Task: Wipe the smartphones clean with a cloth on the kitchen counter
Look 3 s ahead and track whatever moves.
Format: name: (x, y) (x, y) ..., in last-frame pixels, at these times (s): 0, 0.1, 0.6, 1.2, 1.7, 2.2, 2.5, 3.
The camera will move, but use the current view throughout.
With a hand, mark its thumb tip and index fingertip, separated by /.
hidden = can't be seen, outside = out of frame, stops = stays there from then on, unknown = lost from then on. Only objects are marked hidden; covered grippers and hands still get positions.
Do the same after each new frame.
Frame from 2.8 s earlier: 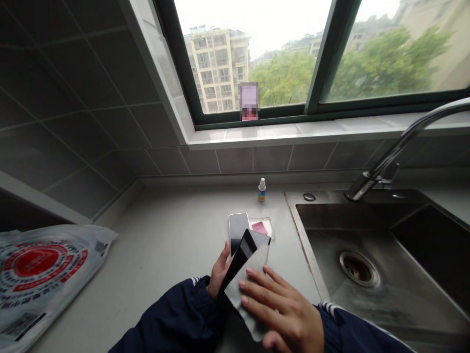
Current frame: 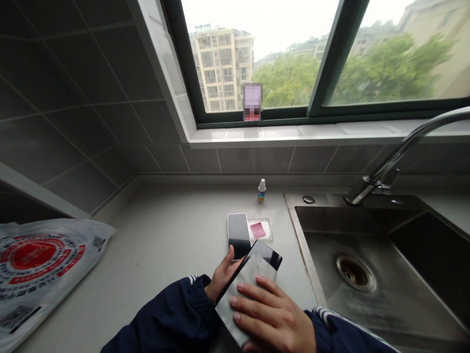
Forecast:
gray cleaning cloth: (246, 296) (246, 296) (255, 281) (248, 297) (252, 285) hidden hidden hidden
right hand: outside/(235, 318) outside/(236, 317) (255, 319)/(243, 288) outside/(236, 315) (253, 328)/(241, 300) unknown

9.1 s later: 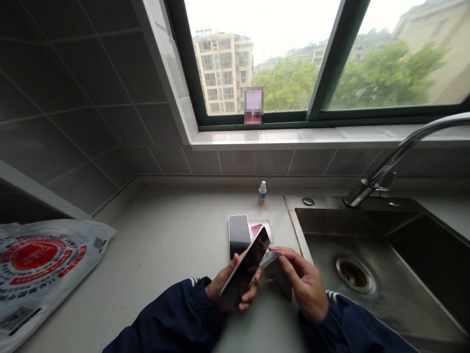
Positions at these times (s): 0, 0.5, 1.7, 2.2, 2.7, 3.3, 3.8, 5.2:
white-backed smartphone with oval camera: (245, 269) (253, 282) (255, 286) (254, 286) (254, 287) (253, 287) (254, 287) (255, 297)
gray cleaning cloth: (278, 270) (283, 272) (294, 255) (294, 254) (264, 261) (258, 272) (256, 280) (259, 268)
left hand: (239, 254)/(263, 258) (252, 270)/(258, 243) (244, 259)/(269, 257) (242, 254)/(268, 253) (240, 252)/(267, 252) (237, 247)/(268, 260) (238, 249)/(270, 263) (243, 260)/(278, 292)
right hand: (282, 259)/(274, 255) (284, 255)/(279, 254) (302, 238)/(302, 233) (304, 238)/(298, 234) (269, 286)/(257, 265) (256, 331)/(239, 302) (250, 324)/(243, 276) (263, 288)/(254, 261)

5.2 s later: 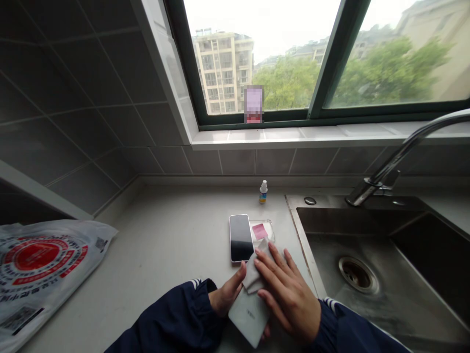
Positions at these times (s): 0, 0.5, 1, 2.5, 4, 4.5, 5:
white-backed smartphone with oval camera: (256, 297) (259, 290) hidden (253, 283) (254, 289) (255, 295) (257, 281)
gray cleaning cloth: (261, 269) (252, 291) (262, 263) (257, 266) (260, 261) (259, 267) (250, 291)
left hand: (245, 260)/(280, 293) (241, 253)/(273, 273) unknown
right hand: (264, 288)/(255, 261) (249, 324)/(239, 288) (271, 279)/(262, 253) (266, 287)/(255, 264) (266, 285)/(259, 254) (264, 290)/(256, 259) (248, 336)/(238, 291)

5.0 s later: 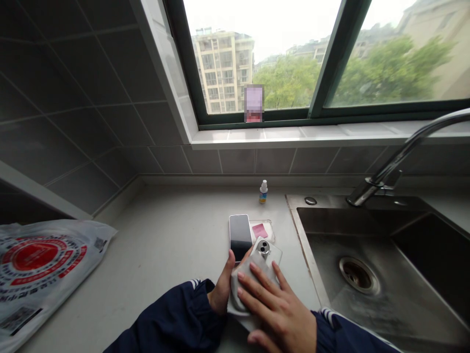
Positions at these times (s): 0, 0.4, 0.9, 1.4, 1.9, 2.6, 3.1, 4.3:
white-backed smartphone with oval camera: (256, 281) (252, 278) (252, 278) (251, 277) (247, 267) (251, 283) (251, 276) (256, 301)
gray cleaning cloth: (250, 291) (239, 307) (239, 309) (243, 297) (252, 298) (259, 274) (248, 292) (264, 263)
left hand: (234, 247)/(262, 246) (228, 246)/(258, 246) (227, 247)/(260, 249) (228, 246)/(260, 248) (228, 243)/(263, 249) (236, 249)/(266, 251) (233, 245)/(262, 245) (245, 263)/(280, 278)
right hand: (248, 337)/(238, 292) outside/(230, 319) outside/(230, 320) (248, 330)/(238, 290) (258, 319)/(247, 300) (269, 287)/(258, 265) (259, 309)/(248, 282) (269, 281)/(262, 251)

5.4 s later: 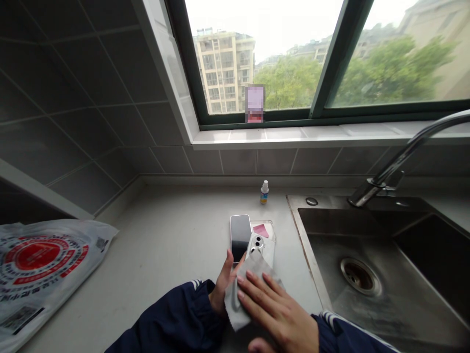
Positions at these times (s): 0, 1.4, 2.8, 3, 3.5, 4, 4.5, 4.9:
white-backed smartphone with oval camera: (255, 277) (254, 291) hidden (253, 267) (265, 245) (245, 260) (246, 258) (245, 255)
gray cleaning cloth: (249, 291) (262, 258) (250, 287) (253, 288) (283, 280) (278, 313) (284, 315) (288, 263)
right hand: (249, 350)/(238, 295) (271, 284)/(263, 255) (259, 315)/(244, 289) (267, 307)/(253, 286) (279, 270)/(278, 257) (271, 271)/(262, 269) (272, 267)/(264, 280) (296, 243)/(290, 245)

